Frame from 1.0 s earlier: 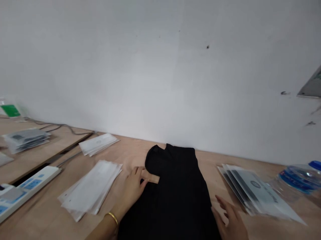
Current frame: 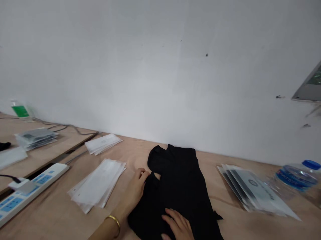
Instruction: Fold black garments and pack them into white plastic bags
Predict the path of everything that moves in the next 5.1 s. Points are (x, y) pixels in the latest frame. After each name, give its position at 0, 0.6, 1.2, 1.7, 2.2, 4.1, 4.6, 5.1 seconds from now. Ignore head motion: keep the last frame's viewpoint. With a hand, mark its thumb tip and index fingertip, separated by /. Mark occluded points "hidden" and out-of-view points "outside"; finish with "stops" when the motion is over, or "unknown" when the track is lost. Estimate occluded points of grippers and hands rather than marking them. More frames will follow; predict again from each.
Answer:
black fabric balaclava: (170, 210) (169, 206) (175, 210) (176, 208) (175, 195) (170, 218) (172, 212) (173, 216)
left hand: (141, 183)/(149, 177) (157, 201)/(162, 190) (168, 208)/(171, 188) (163, 202)/(166, 188) (164, 176)/(163, 169) outside/(154, 225) (164, 193)/(164, 182) unknown

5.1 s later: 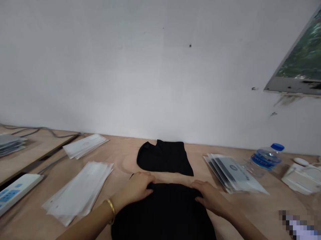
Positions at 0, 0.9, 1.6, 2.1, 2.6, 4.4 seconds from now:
black fabric balaclava: (164, 211) (165, 207) (163, 189) (172, 189) (175, 189) (176, 211)
right hand: (200, 199)/(186, 191) (198, 197)/(198, 194) (142, 200)/(148, 178) (151, 208)/(153, 192) (154, 174)/(154, 171) (187, 194)/(181, 192)

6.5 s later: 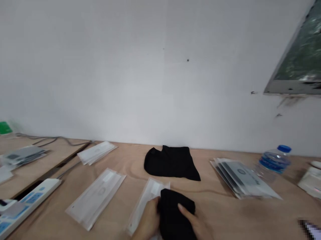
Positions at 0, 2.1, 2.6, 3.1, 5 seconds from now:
white translucent plastic bag: (146, 203) (171, 211) (211, 191) (248, 172) (248, 172)

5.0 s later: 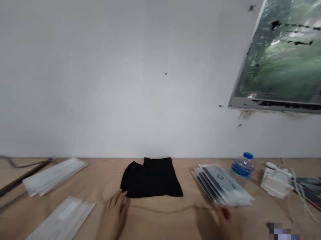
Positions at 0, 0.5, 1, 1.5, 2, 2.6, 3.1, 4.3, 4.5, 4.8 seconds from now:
black fabric balaclava: (151, 179) (153, 211) outside (157, 227) (156, 231) (160, 229) outside outside outside outside
left hand: (123, 205)/(128, 193) outside outside/(143, 234) (143, 190)/(142, 193) (140, 202)/(140, 200) (144, 213)/(145, 210) (136, 220)/(148, 214) unknown
right hand: (213, 202)/(213, 207) (197, 233)/(200, 239) (195, 234)/(190, 228) (182, 192)/(183, 197) (182, 206)/(180, 193) (193, 217)/(190, 216) (198, 214)/(191, 205) unknown

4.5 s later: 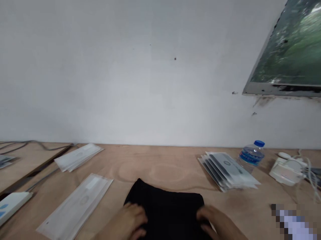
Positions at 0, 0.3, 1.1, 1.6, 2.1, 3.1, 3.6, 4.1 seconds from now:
black fabric balaclava: (167, 215) (167, 214) (167, 239) (169, 236) (165, 210) (167, 211) (168, 212) (165, 211)
left hand: (142, 231)/(148, 227) (160, 204)/(161, 188) outside (139, 217)/(139, 214) (144, 202)/(145, 195) (162, 229)/(166, 227) (164, 236)/(170, 228) unknown
right hand: (203, 226)/(194, 222) (188, 213)/(180, 194) outside (207, 227)/(208, 223) unknown

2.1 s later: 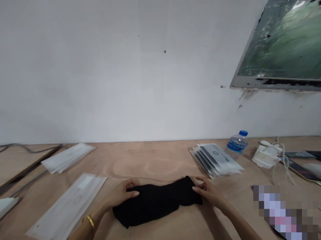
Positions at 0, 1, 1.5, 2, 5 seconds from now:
black fabric balaclava: (158, 201) (161, 202) (162, 202) (159, 201) (173, 219)
left hand: (138, 196)/(139, 189) (156, 218)/(160, 216) (158, 224)/(163, 217) unknown

